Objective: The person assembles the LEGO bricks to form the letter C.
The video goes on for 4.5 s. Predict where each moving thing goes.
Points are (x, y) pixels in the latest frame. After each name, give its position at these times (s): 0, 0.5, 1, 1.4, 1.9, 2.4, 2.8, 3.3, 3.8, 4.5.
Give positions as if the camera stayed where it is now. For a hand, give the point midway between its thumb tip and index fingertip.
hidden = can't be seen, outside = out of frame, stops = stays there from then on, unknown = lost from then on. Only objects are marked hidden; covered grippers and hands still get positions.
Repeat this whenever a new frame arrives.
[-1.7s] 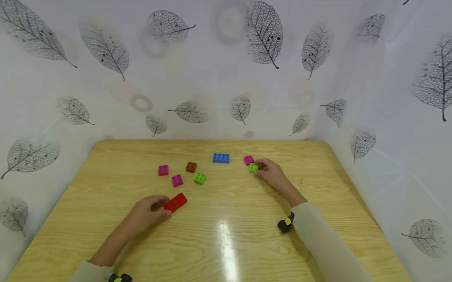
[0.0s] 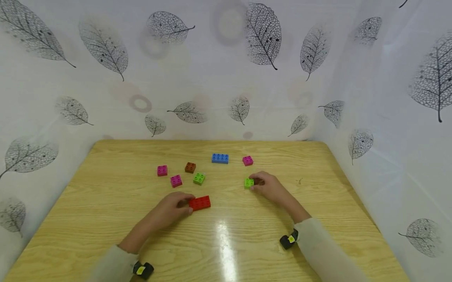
long red brick: (200, 204) (209, 203) (214, 202) (217, 202) stops
square lime green brick: (249, 183) (244, 192) (238, 197) (234, 198) (230, 199) stops
left hand: (193, 204) (203, 203) (208, 202) (211, 202) (213, 201) (213, 202) (212, 202) (213, 202) (211, 201) (181, 181)
right hand: (249, 183) (244, 192) (238, 197) (234, 198) (230, 200) (228, 201) stops

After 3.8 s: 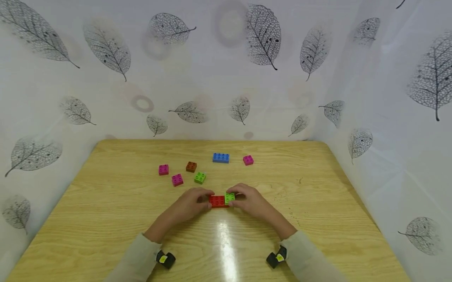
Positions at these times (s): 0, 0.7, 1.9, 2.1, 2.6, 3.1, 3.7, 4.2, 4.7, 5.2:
square magenta brick: (177, 180) (177, 180) (179, 179) (180, 181) (189, 187) (202, 194) (208, 198) stops
left hand: (212, 199) (182, 179) (179, 179) (180, 180) (190, 186) (203, 194) (211, 199) stops

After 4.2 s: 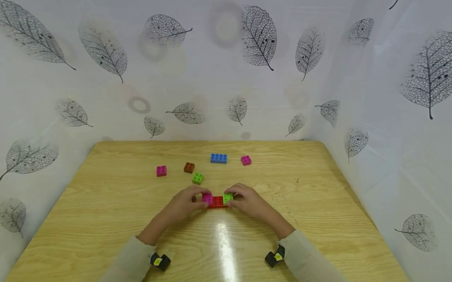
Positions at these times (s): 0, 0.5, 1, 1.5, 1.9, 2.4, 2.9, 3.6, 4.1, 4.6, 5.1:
square lime green brick: (198, 178) (198, 178) (198, 178) (198, 178) (198, 178) (198, 178) (198, 178) (198, 182) (195, 183) (199, 188) (203, 194)
left hand: (210, 200) (210, 200) (210, 200) (209, 198) (200, 183) (198, 177) (199, 178) (199, 181) (196, 183) (200, 189) (206, 195)

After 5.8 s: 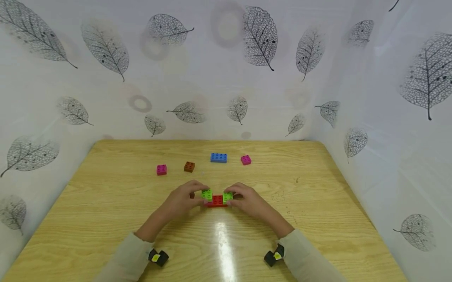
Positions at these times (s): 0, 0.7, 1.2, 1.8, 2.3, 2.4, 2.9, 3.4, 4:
square brown brick: (189, 167) (189, 167) (189, 167) (189, 167) (191, 169) (191, 170) (194, 173) (196, 179) (199, 185)
left hand: (209, 196) (208, 190) (194, 170) (190, 165) unknown

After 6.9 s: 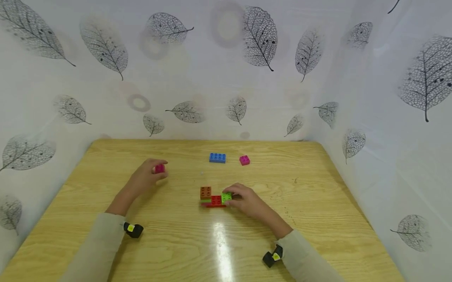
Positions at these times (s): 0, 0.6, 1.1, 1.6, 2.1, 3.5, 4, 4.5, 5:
square magenta brick: (160, 168) (160, 169) (163, 170) (175, 174) (186, 176) (205, 188) stops
left hand: (166, 168) (161, 168) (163, 170) (176, 173) (189, 176) (208, 190) stops

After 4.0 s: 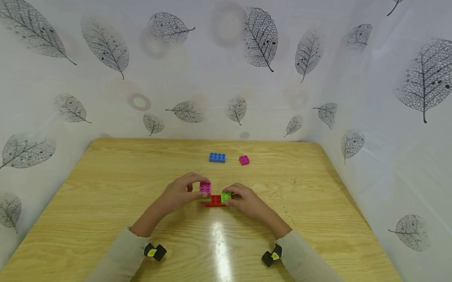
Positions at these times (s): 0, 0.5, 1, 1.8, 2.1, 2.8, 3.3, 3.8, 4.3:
right hand: (223, 198) (222, 198) (222, 198) (211, 187) (205, 188) (206, 190) (206, 189) (206, 188) (216, 176)

